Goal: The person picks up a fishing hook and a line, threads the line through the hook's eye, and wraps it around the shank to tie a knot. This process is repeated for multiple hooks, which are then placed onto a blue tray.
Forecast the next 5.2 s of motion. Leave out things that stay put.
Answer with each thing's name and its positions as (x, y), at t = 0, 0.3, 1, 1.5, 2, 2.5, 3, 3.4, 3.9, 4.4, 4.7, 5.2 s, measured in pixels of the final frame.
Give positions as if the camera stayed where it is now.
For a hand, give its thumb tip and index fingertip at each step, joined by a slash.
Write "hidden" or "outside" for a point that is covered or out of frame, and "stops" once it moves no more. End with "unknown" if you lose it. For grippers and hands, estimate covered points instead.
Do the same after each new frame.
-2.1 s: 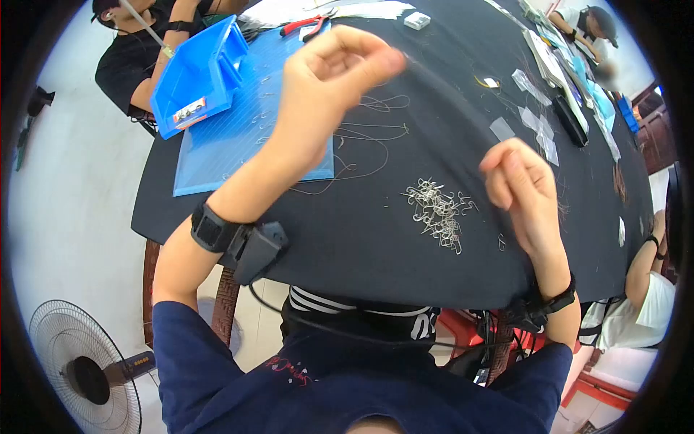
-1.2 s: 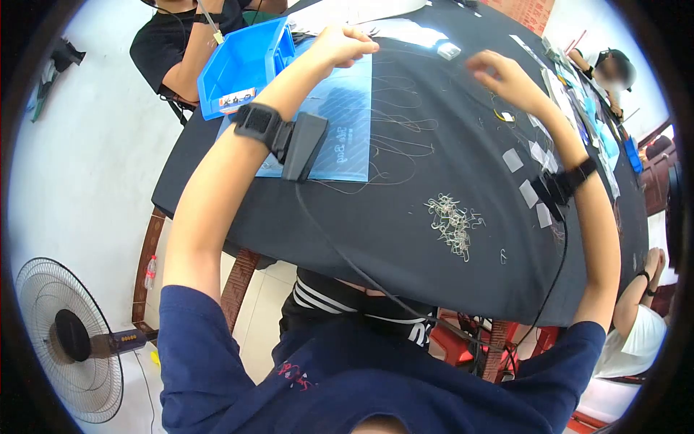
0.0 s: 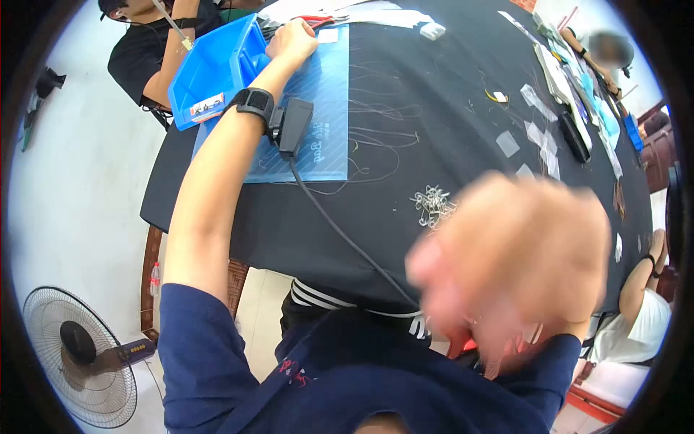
thin brown fishing line: hidden hidden hidden hidden hidden (508, 110) (481, 133) (469, 152) (456, 133) (451, 136) (449, 146) (450, 152)
left hand: (310, 41)/(311, 34) (310, 42)/(303, 37) outside (401, 88)/(419, 97) (417, 129)/(421, 143) (424, 149)/(427, 159) (427, 179)/(450, 157) (420, 209)/(449, 191) (424, 180)/(450, 119) (419, 180)/(453, 142) (418, 183)/(451, 148) (418, 185)/(451, 153)
right hand: (519, 312)/(469, 300) (543, 433)/(508, 426) outside unknown

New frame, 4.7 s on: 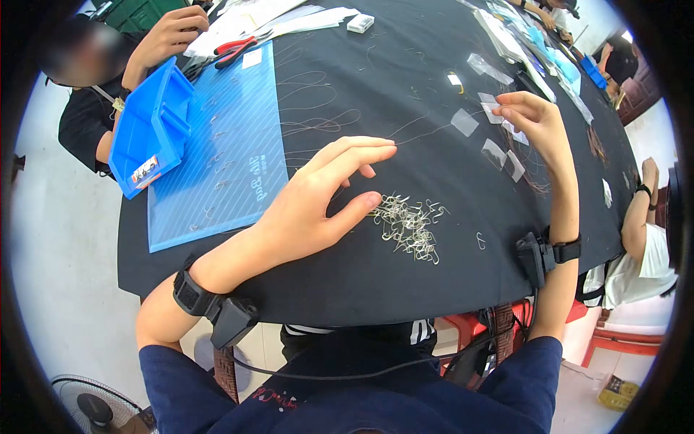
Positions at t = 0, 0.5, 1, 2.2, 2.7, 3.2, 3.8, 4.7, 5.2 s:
thin brown fishing line: (397, 144) (399, 150) (399, 154) (399, 157) (385, 181) (358, 181) (359, 178) (393, 185) (394, 184)
small silver fishing hook: hidden hidden hidden hidden hidden (398, 194) (401, 194) (512, 104) (447, 130)
left hand: (366, 199)/(394, 150) (368, 200)/(396, 156) (367, 200)/(396, 161) (367, 200)/(396, 165) (366, 183)/(381, 162) (378, 195)/(379, 185) (383, 195)/(383, 186) (373, 199)/(386, 193) (367, 195)/(388, 184)
right hand: (505, 110)/(500, 101) (504, 114)/(498, 104) (507, 115)/(500, 105) (512, 101)/(512, 74) (458, 135)/(450, 96) (411, 193)/(394, 155) (406, 199)/(396, 175) (520, 101)/(515, 92) (453, 131)/(447, 120)

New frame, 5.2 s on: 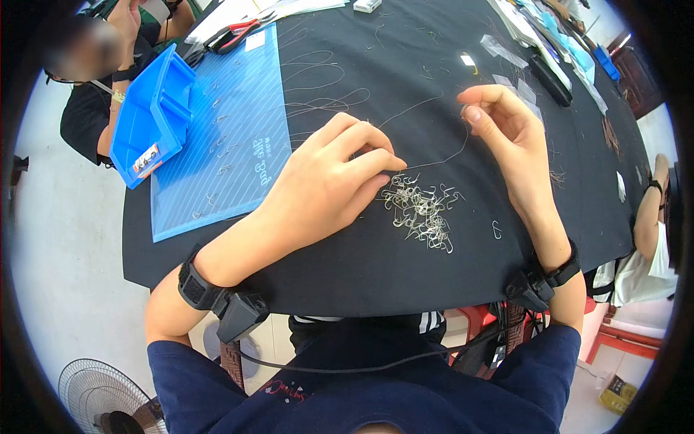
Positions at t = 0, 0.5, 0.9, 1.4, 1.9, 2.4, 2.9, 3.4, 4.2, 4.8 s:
thin brown fishing line: (407, 167) (396, 167) (380, 167) (375, 165) (374, 165) (367, 157) (368, 156) (362, 174) (372, 181) (376, 175)
small silver fishing hook: (463, 111) (457, 114) (462, 112) (448, 121) (438, 132) (421, 166) (414, 169) (415, 160) (413, 164) (414, 169)
left hand: (377, 179)/(400, 167) (379, 175)/(402, 169) (348, 139)/(369, 126) (376, 181)/(417, 170) (374, 181)/(413, 171) (391, 176)/(398, 164) (400, 167)/(408, 136) (405, 179)/(411, 148) (393, 166)/(393, 156) (396, 175)/(394, 160)
right hand: (470, 111)/(462, 100) (467, 116)/(459, 104) (469, 112)/(463, 102) (457, 120)/(451, 114) (446, 132)/(443, 125) (429, 162)/(427, 151) (421, 172)/(412, 163) (424, 167)/(417, 159) (418, 172)/(415, 165) (420, 173)/(417, 164)

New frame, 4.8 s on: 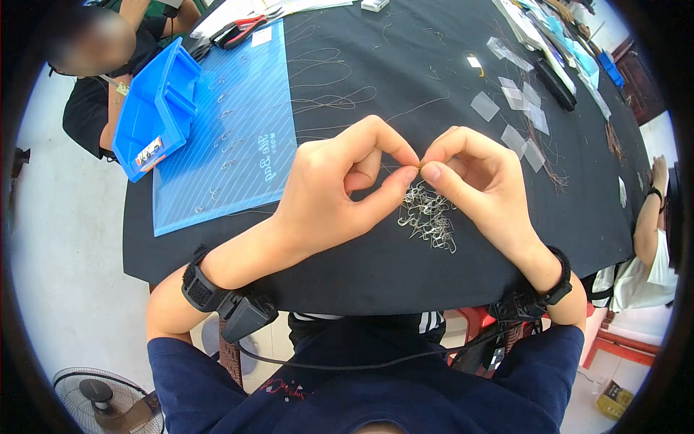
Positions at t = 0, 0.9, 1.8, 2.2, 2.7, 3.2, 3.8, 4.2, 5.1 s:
thin brown fishing line: (382, 174) (381, 171) (380, 184) (378, 218) (378, 153) (376, 236) (441, 141) (449, 140) (430, 165)
small silver fishing hook: (420, 168) (419, 170) (354, 88) (430, 171) (443, 229) (425, 180) (415, 189) (410, 190) (416, 194)
left hand: (402, 174)/(400, 159) (398, 172)/(397, 162) (347, 87)/(350, 92) (419, 159)/(409, 151) (431, 236)/(424, 221) (412, 184)/(401, 172) (400, 193)/(395, 182) (391, 194)/(391, 181) (394, 197)/(399, 192)
right hand: (426, 172)/(423, 164) (429, 172)/(421, 164) (420, 219)/(402, 207) (394, 278)/(357, 234) (452, 154)/(432, 96) (407, 259)/(388, 245) (558, 82)/(550, 79) (554, 87)/(536, 63) (461, 177)/(474, 151)

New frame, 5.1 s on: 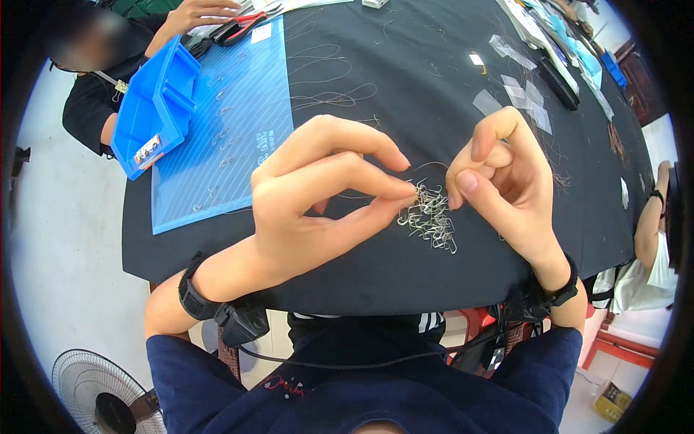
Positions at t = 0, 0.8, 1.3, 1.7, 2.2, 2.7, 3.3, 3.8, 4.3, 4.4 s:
thin brown fishing line: (430, 164) (427, 174) (428, 181) (428, 190) (415, 202) (417, 196) (413, 211) (458, 192) (430, 218) (416, 217)
small silver fishing hook: (416, 193) (414, 189) (414, 189) (418, 196) (417, 186) (416, 189) (413, 177) (429, 216) (431, 216) (421, 194)
left hand: (393, 196)/(399, 191) (387, 190)/(389, 191) (387, 188)/(389, 193) (391, 197)/(396, 200) (385, 190)/(391, 191) (381, 191)/(387, 192) (385, 182)/(386, 182) (401, 217)/(407, 219) (404, 222)/(403, 223) (395, 200)/(396, 200)
right hand: (463, 176)/(476, 150) (458, 190)/(472, 170) (453, 200)/(467, 182) (444, 197)/(460, 178) (420, 226)/(426, 215) (428, 204)/(431, 192) (423, 247)/(430, 242) (486, 176)/(482, 163) (418, 224)/(423, 225) (421, 235)/(427, 236)

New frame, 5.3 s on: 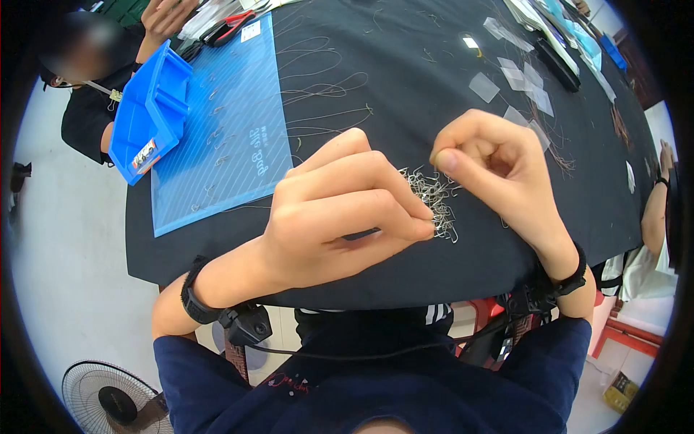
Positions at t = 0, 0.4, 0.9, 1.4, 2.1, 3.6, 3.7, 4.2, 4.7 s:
thin brown fishing line: (435, 193) (446, 183) (439, 198) (416, 224) (415, 191) (445, 202) (441, 198) (429, 198) (429, 191)
small silver fishing hook: (435, 226) (422, 200) (405, 178) (404, 176) (408, 183) (412, 193) (411, 190) (421, 205) (413, 190)
left hand: (409, 232)/(419, 225) (393, 200)/(398, 201) (377, 185)/(376, 181) (375, 181)/(376, 179) (380, 186)/(381, 181) (381, 200)/(387, 188) (382, 199)/(388, 187) (388, 207)/(402, 204) (389, 198)/(393, 192)
right hand: (439, 157)/(438, 158) (473, 158)/(470, 155) (466, 201)/(468, 196) (440, 249)/(446, 245) (437, 209)/(442, 203) (473, 242)/(467, 239) (485, 236)/(478, 229) (453, 191)/(452, 185) (454, 191)/(458, 192)

